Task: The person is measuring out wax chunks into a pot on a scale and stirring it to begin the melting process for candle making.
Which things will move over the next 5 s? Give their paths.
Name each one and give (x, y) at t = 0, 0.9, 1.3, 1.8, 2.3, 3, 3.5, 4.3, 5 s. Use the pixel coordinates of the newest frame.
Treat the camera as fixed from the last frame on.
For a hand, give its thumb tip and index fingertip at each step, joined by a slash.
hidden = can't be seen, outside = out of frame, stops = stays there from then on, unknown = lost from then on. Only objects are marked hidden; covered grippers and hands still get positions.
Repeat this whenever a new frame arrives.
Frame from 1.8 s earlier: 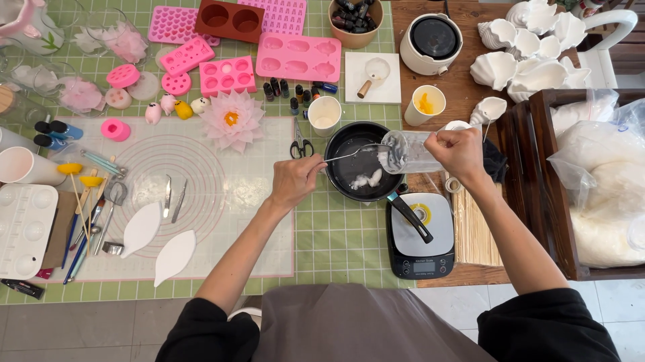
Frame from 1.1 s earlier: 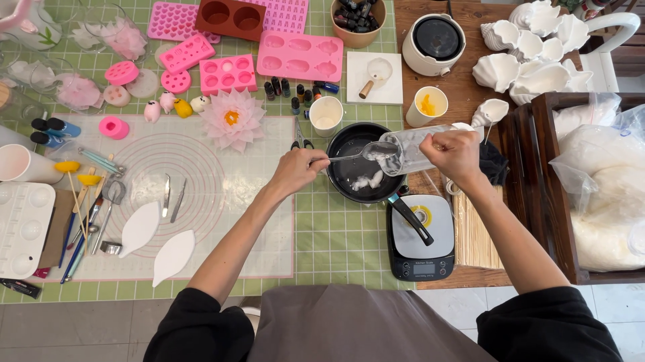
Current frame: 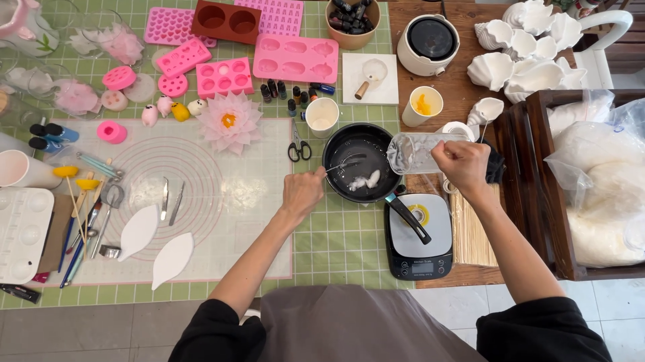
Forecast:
clear glass pitcher: (419, 154) (424, 158) (419, 156) (416, 152) (422, 151) (405, 158) (407, 158) (402, 161) (404, 165)
metal spoon: (337, 166) (368, 150) (367, 149) (364, 154) (365, 154) (360, 160) (361, 162) (362, 160) (364, 175)
left hand: (318, 178)/(319, 178) (331, 161)/(334, 160) (328, 161)/(334, 162) (329, 163)/(332, 163) (327, 164)/(330, 164) (336, 163)/(336, 165) (335, 167)/(331, 169) (343, 166)/(341, 172) (340, 175)/(336, 178)
right hand: (442, 142)/(449, 160) (456, 141)/(466, 159) (448, 138)/(459, 157) (446, 135)/(457, 153) (454, 135)/(464, 153) (427, 140)/(438, 157) (431, 140)/(440, 158) (422, 146)/(434, 161) (424, 147)/(438, 162)

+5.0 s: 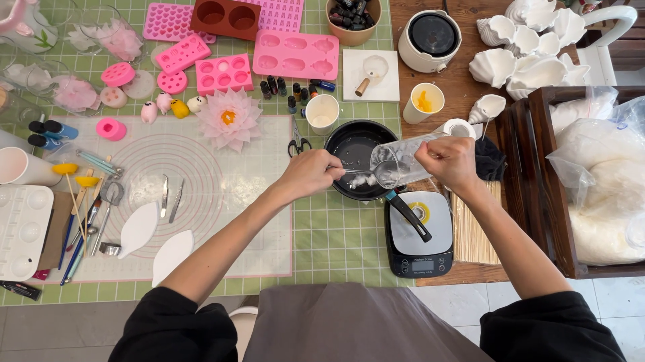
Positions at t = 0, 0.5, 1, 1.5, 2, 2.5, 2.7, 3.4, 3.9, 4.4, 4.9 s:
clear glass pitcher: (404, 162) (402, 159) (407, 160) (403, 169) (407, 165) (446, 148) (455, 148) (443, 159) (419, 176) (420, 169) (420, 168)
metal spoon: (364, 172) (363, 163) (378, 173) (371, 184) (366, 186) (335, 160) (344, 167) (347, 167) (334, 157) (380, 167) (395, 183)
left hand: (339, 173)/(336, 175) (344, 167)/(342, 176) (355, 183)/(353, 183) (356, 187)/(354, 198) (351, 189)/(351, 203) (321, 169)/(318, 175) (330, 179)/(328, 178) (324, 189)/(328, 175) (310, 152)/(318, 157) (359, 169)/(367, 168) (377, 191)/(383, 184)
right hand: (425, 144)/(438, 160) (429, 142)/(442, 161) (436, 138)/(452, 160) (431, 139)/(444, 161) (433, 138)/(441, 157) (489, 134)/(488, 158) (502, 146)/(506, 170) (474, 177)/(466, 188) (444, 200)/(456, 212) (434, 193)/(451, 202) (432, 191)/(457, 203)

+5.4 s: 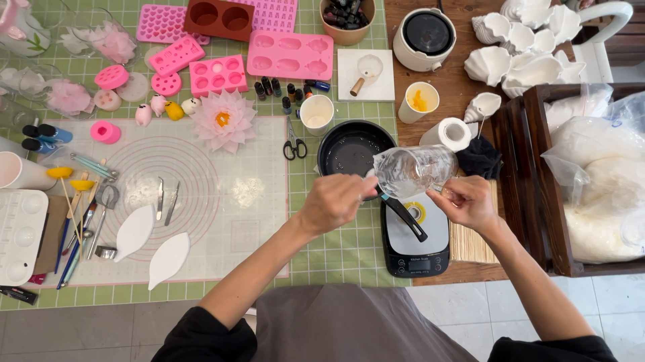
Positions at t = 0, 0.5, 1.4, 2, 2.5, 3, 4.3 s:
metal spoon: (388, 179) (381, 175) (387, 171) (381, 165) (378, 174) (380, 172) (376, 180)
left hand: (367, 188)/(375, 181) (364, 172)/(368, 173) (365, 178)/(370, 172) (363, 169)/(368, 160) (359, 172)/(364, 173) (362, 171)/(366, 171) (360, 179)/(366, 183)
right hand: (430, 192)/(457, 205) (428, 187)/(457, 199) (432, 181)/(459, 192) (428, 183)/(456, 194) (424, 184)/(451, 194) (425, 186)/(450, 197) (413, 192)/(436, 206)

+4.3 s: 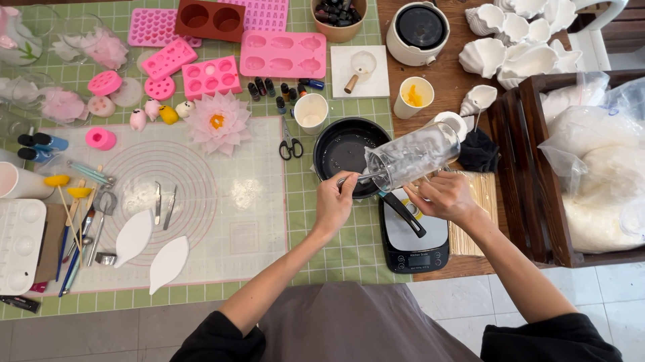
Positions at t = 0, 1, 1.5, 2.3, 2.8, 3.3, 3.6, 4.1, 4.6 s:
clear glass pitcher: (413, 156) (417, 148) (478, 146) (464, 160) (441, 166) (427, 162) (415, 174) (421, 177) (420, 178)
metal spoon: (371, 176) (364, 180) (330, 160) (343, 180) (340, 180) (343, 151) (400, 182) (408, 184) (409, 185)
left hand: (355, 175)/(361, 179) (342, 183)/(344, 193) (307, 167)/(311, 168) (329, 171)/(327, 179) (334, 180)/(334, 178) (304, 143)/(312, 151) (381, 175)/(390, 170) (392, 198)/(392, 192) (396, 195)/(398, 187)
right hand: (409, 186)/(433, 200) (413, 177)/(430, 186) (509, 167)/(511, 189) (498, 179)/(509, 196) (477, 176)/(496, 195) (461, 158)/(476, 170) (444, 160)/(465, 164) (453, 168)/(481, 163) (446, 170)/(476, 161)

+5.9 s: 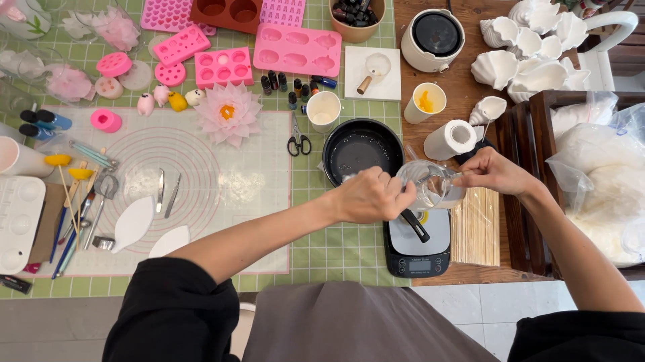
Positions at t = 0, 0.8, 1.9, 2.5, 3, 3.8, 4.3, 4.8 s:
clear glass pitcher: (430, 185) (429, 181) (426, 175) (426, 179) (422, 183) (418, 188) (412, 181) (418, 180)
metal spoon: (424, 184) (421, 182) (378, 178) (373, 180) (368, 178) (380, 183) (379, 180) (364, 185)
left hand: (395, 191)/(405, 182) (394, 196)/(399, 188) (364, 171)/(365, 179) (352, 172)/(356, 179) (336, 162)/(338, 174) (371, 175)/(371, 184) (367, 175)/(367, 176) (346, 179)/(349, 189)
right hand: (458, 184)/(491, 179) (456, 180)/(486, 183) (446, 175)/(479, 179) (441, 178)/(466, 186) (441, 182)/(469, 187) (429, 183)/(459, 187) (422, 180)/(451, 185) (428, 177)/(456, 182)

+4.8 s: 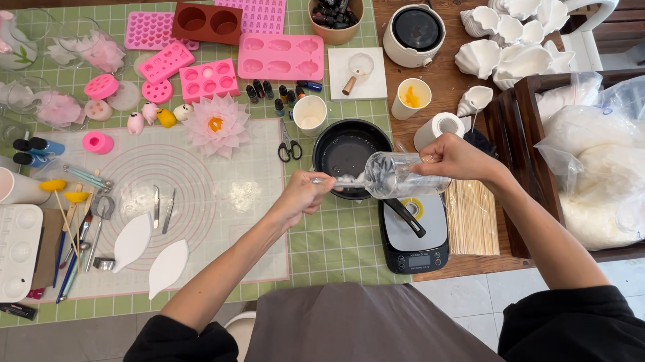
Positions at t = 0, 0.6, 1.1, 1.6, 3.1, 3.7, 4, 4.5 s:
clear glass pitcher: (405, 175) (407, 167) (428, 156) (440, 161) (411, 168) stops
metal spoon: (353, 184) (358, 182) (329, 167) (330, 159) (381, 180) (388, 176) (384, 178) (384, 181)
left hand: (334, 180)/(339, 189) (340, 180)/(345, 189) (317, 172)/(318, 173) (311, 164)/(312, 167) (354, 196)/(364, 186) (360, 189)/(371, 178) (369, 182)/(372, 179) (365, 181)/(366, 180)
right hand: (415, 171)/(442, 174) (417, 167)/(446, 171) (446, 170)/(465, 184) (462, 180)/(483, 199) (432, 170)/(467, 168) (437, 173)/(469, 170) (437, 171)/(470, 171) (431, 171)/(462, 172)

